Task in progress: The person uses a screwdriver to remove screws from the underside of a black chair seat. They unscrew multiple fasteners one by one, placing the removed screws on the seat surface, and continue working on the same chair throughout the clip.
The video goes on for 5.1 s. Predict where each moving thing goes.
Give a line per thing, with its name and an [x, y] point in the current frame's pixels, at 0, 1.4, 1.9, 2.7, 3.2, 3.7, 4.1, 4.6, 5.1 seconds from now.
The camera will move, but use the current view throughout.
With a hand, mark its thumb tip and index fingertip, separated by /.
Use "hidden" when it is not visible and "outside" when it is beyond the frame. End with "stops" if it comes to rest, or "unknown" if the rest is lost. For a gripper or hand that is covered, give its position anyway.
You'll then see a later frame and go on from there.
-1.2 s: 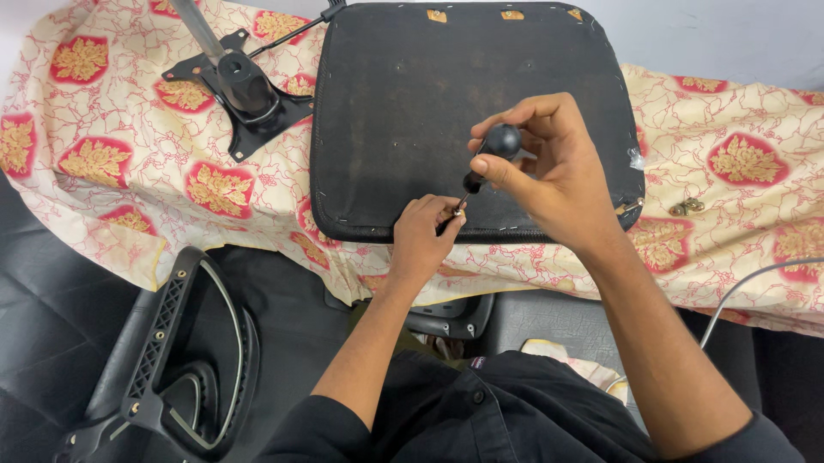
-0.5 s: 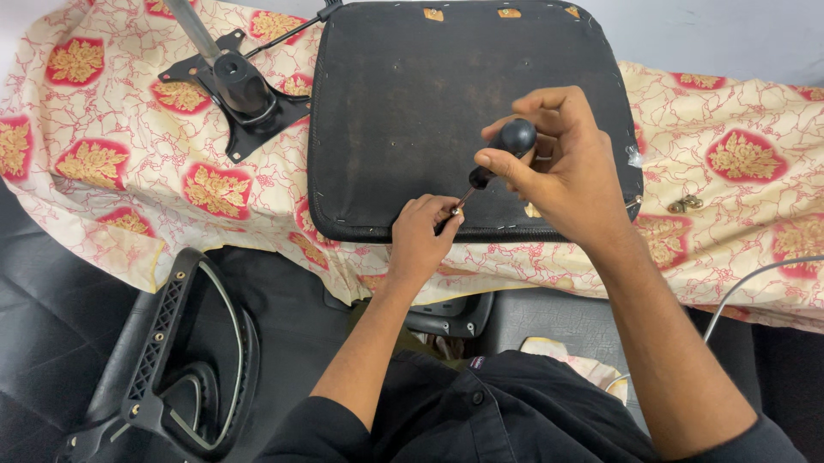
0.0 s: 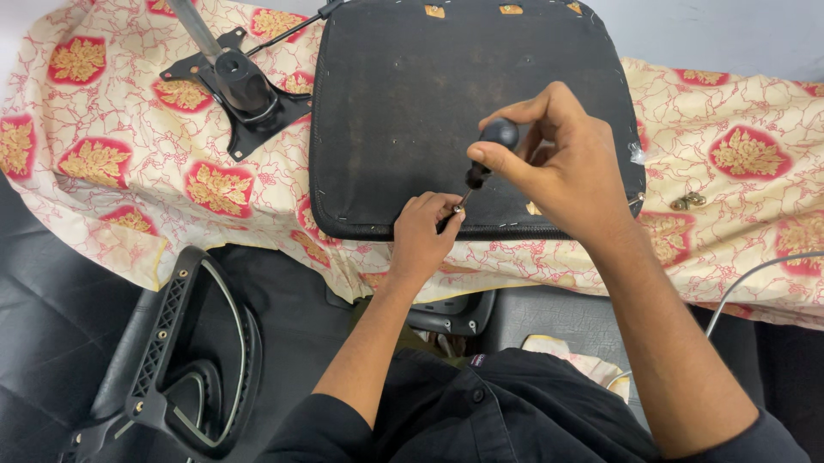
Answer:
right hand: [481, 143]/[513, 124] [483, 151]/[497, 104] [477, 155]/[498, 123] [497, 149]/[517, 116] [497, 151]/[491, 110] [495, 151]/[493, 113] [491, 146]/[511, 116] [494, 142]/[508, 123] [502, 146]/[497, 120]

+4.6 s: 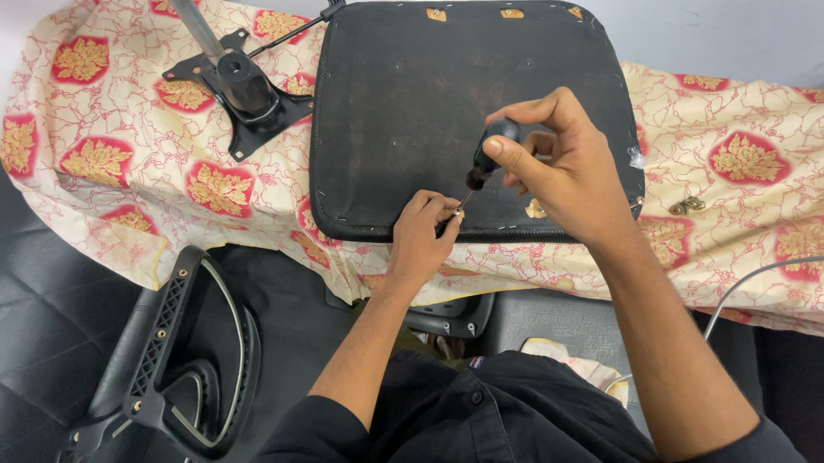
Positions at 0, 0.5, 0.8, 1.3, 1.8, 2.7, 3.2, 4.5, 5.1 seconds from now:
black-handled screwdriver: [489, 152] [490, 155] [495, 162] [492, 161] [483, 157] [500, 149] [492, 153] [644, 147] [626, 147]
left hand: [459, 217]/[457, 207] [462, 219]/[458, 210] [463, 221]/[457, 213] [464, 222]/[457, 213] [465, 216]/[459, 207] [463, 217]/[460, 209] [463, 217]/[459, 209] [566, 216]/[564, 205] [563, 214]/[563, 205]
right hand: [494, 143]/[508, 125] [502, 147]/[497, 121] [495, 149]/[509, 124] [494, 150]/[518, 133] [491, 154]/[496, 123] [507, 138]/[526, 114] [501, 151]/[497, 114] [664, 143]/[676, 102] [639, 144]/[644, 101]

